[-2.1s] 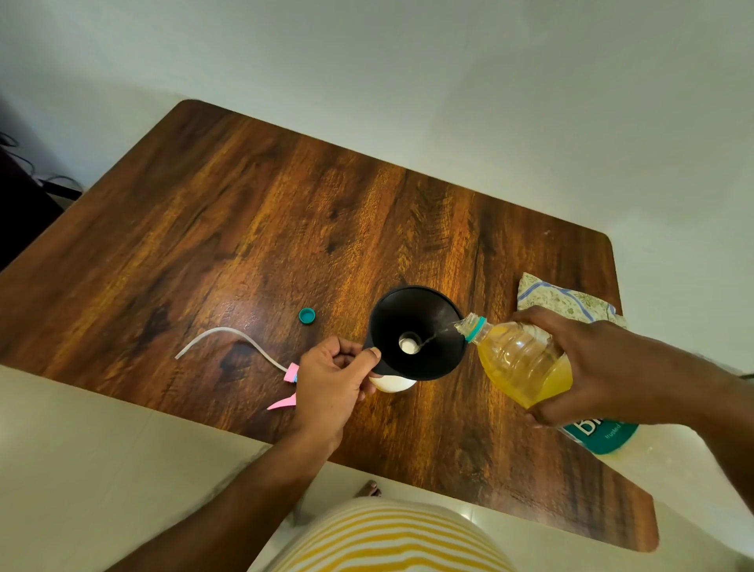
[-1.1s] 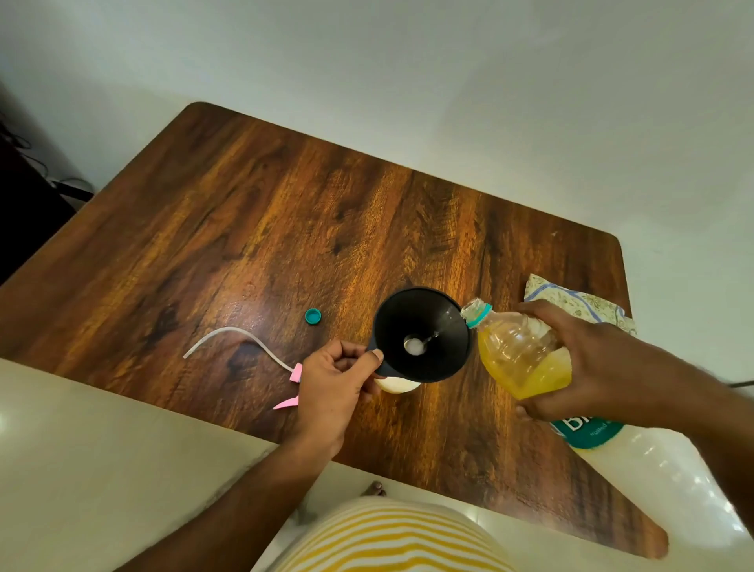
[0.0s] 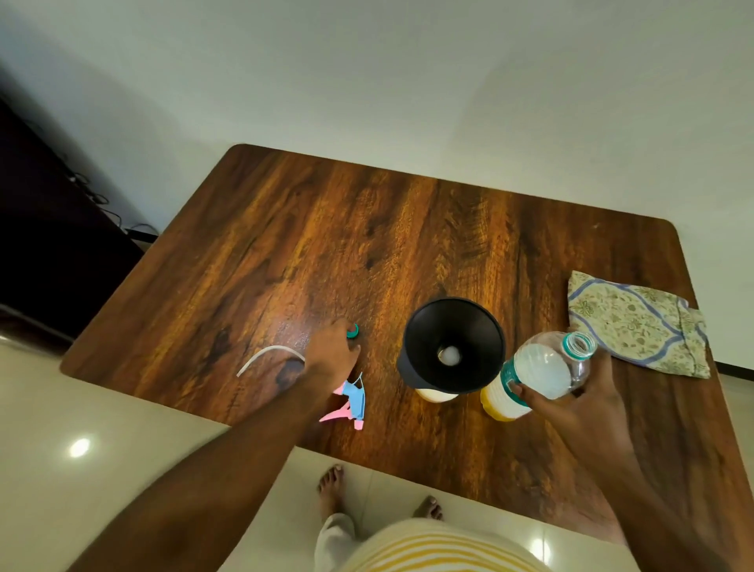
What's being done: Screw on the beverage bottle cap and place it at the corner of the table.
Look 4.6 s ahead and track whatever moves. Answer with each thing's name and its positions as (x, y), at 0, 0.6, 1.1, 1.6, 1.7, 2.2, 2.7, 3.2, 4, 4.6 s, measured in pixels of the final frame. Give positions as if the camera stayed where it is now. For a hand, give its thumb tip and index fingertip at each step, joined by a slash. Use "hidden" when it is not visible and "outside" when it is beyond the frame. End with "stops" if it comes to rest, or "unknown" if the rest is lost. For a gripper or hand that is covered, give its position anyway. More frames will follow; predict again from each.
clear beverage bottle with teal label: (530, 377) (531, 363) (556, 373) (576, 391) (579, 393) (584, 396) (588, 395) (597, 399) (595, 401) (562, 398)
teal bottle cap: (352, 330) (358, 323) (563, 298) (636, 351) (646, 355) (650, 360) (664, 362) (702, 374) (699, 373) (651, 375)
left hand: (356, 342)/(350, 326) (355, 319)/(355, 310) (528, 312)/(514, 292) (586, 348)/(595, 312) (590, 350)/(602, 313) (585, 350)/(604, 322) (590, 347)/(599, 322) (611, 363)/(617, 317) (615, 353)/(594, 315) (609, 353)/(595, 323)

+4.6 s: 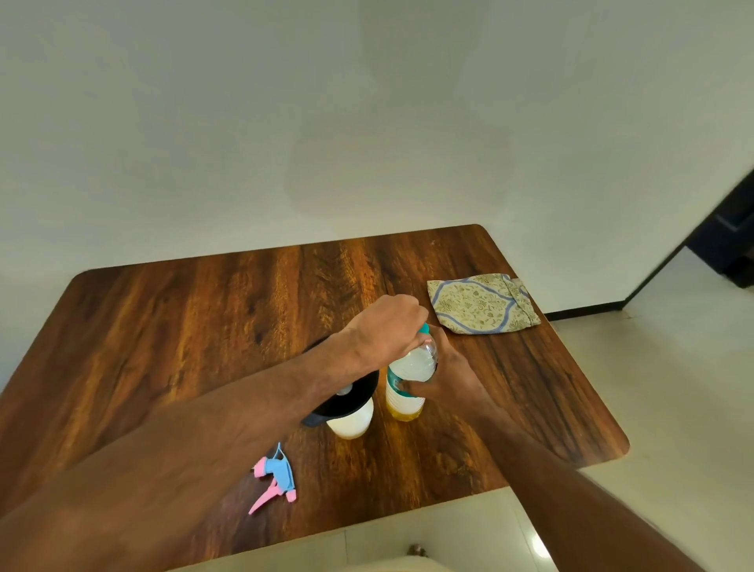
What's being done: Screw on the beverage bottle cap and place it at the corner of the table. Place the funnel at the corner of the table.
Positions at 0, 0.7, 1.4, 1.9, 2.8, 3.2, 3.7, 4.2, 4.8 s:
clear beverage bottle with teal label: (410, 375) (427, 316) (486, 196) (481, 198) stops
teal bottle cap: (423, 329) (452, 256) (505, 155) (496, 155) stops
black funnel: (342, 389) (342, 389) (342, 389) (342, 389) (342, 389) (338, 378) (339, 361) (341, 350) (394, 316)
left hand: (437, 329)/(424, 312) (409, 297)/(398, 267) (470, 268)/(460, 249) (466, 260)/(452, 259) (289, 389)/(277, 388) (304, 406)/(312, 425) (301, 399)/(312, 409) (319, 392)/(329, 409) (363, 388)/(364, 384)
right hand: (397, 389)/(417, 330) (422, 314)/(442, 273) (479, 193)/(504, 173) (475, 193)/(496, 178) (430, 370)/(432, 356) (421, 395)/(421, 379) (426, 399)/(422, 386) (388, 392)/(379, 405) (398, 347)/(384, 353)

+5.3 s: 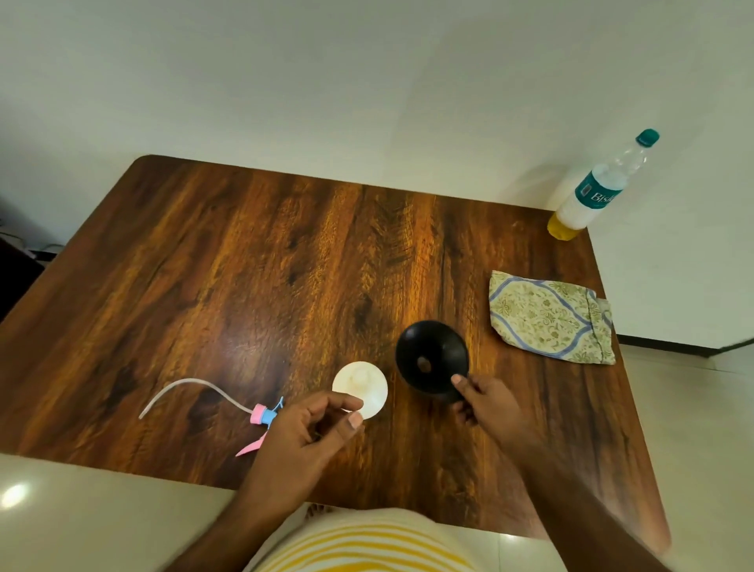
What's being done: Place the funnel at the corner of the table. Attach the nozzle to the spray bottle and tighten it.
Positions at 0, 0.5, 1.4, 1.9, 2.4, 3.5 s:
black funnel: (431, 357) (444, 348) (545, 218) (538, 203) (531, 204) (531, 204)
left hand: (353, 421)/(361, 406) (373, 418)/(381, 401) unknown
right hand: (456, 377)/(451, 392) (472, 361)/(469, 379) (553, 236)/(541, 249) (544, 218)/(535, 228) (543, 237)/(524, 259) (414, 446)/(409, 460)

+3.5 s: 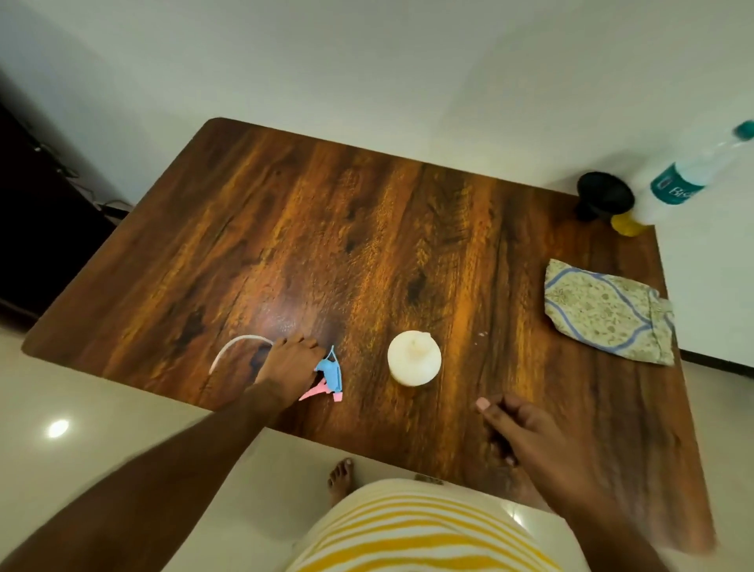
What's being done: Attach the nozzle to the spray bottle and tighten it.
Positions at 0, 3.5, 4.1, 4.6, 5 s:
white spray bottle: (413, 357) hidden (404, 196) (435, 191) (454, 188)
pink and blue spray nozzle with tube: (328, 376) hidden hidden outside outside

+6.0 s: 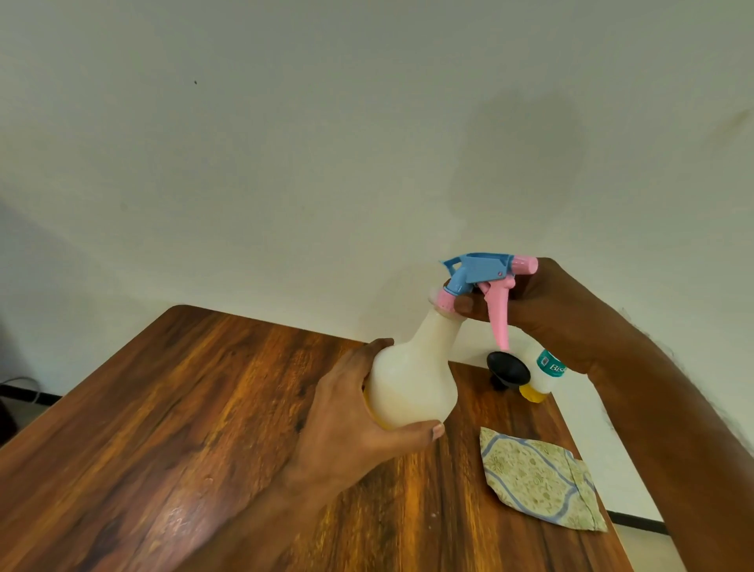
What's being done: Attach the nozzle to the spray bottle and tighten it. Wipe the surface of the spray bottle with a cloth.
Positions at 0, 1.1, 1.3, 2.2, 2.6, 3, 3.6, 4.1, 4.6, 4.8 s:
white spray bottle: (412, 382) (427, 373) (430, 375) (444, 381) (448, 383) (448, 383) (442, 391) (445, 407) (440, 415) (420, 427)
pink and blue spray nozzle with tube: (483, 272) (441, 235) (456, 238) (472, 241) (474, 241) (482, 246) (473, 254) (439, 291) (432, 321) (403, 341)
left hand: (444, 433)/(398, 339) (452, 421)/(417, 336) (453, 424)/(420, 335) (465, 430)/(428, 335) (468, 433)/(431, 338) (468, 433)/(430, 338) (441, 435)/(438, 353) (466, 456)/(436, 369) (453, 459)/(421, 387) (430, 469)/(396, 401)
right hand: (464, 303)/(461, 291) (468, 268)/(440, 255) (468, 277)/(442, 257) (479, 281)/(447, 261) (485, 282)/(449, 267) (481, 291)/(447, 275) (471, 300)/(444, 277) (434, 329)/(424, 305) (475, 355)/(479, 322) (517, 421)/(525, 399)

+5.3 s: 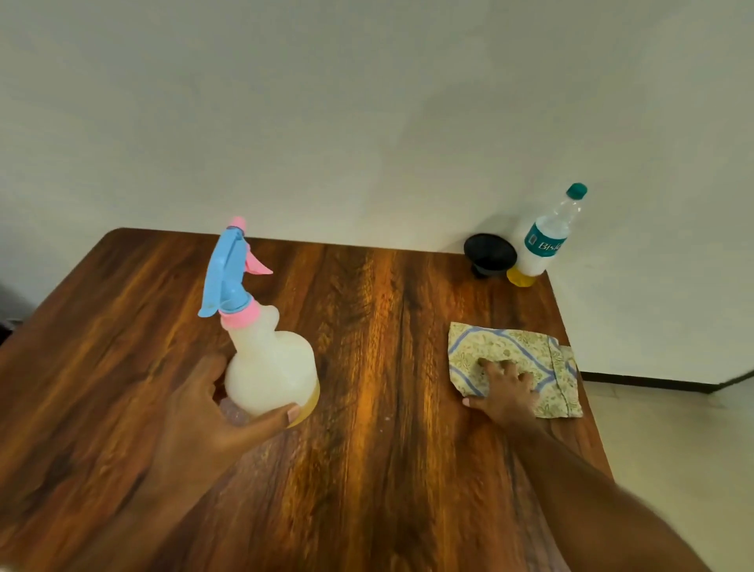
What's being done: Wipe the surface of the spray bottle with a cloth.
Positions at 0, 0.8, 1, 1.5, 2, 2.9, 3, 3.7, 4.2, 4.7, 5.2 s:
white spray bottle: (272, 372) (282, 359) (245, 363) (197, 388) (260, 466) (257, 491) (257, 491) (253, 480) (260, 473) (265, 469) (266, 472)
pink and blue spray nozzle with tube: (230, 274) (299, 244) (271, 223) (246, 225) (298, 385) (262, 446) (261, 445) (253, 427) (261, 432) (265, 434) (270, 451)
green patterned cloth with blue lines: (512, 369) (283, 437) (194, 466) hidden (331, 570) (306, 537) (287, 536) (297, 518) (302, 520) (314, 518) (319, 493)
left hand: (294, 416)/(261, 350) (321, 397)/(275, 322) (300, 399)/(253, 311) (259, 430)/(210, 313) (289, 495)/(258, 425) (234, 444)/(232, 423) (257, 450)/(253, 427) (252, 449)/(241, 441) (256, 451)/(250, 432) (252, 446)/(260, 425) (253, 428)/(238, 433)
right hand: (466, 401)/(488, 364) (378, 304)/(373, 269) (310, 338)/(293, 282) (286, 331)/(257, 277) (409, 459)/(391, 420) (327, 489)/(325, 442) (296, 494)/(296, 443) (289, 473)/(293, 436) (312, 464)/(315, 434) (322, 480)/(316, 439) (317, 438)/(301, 407)

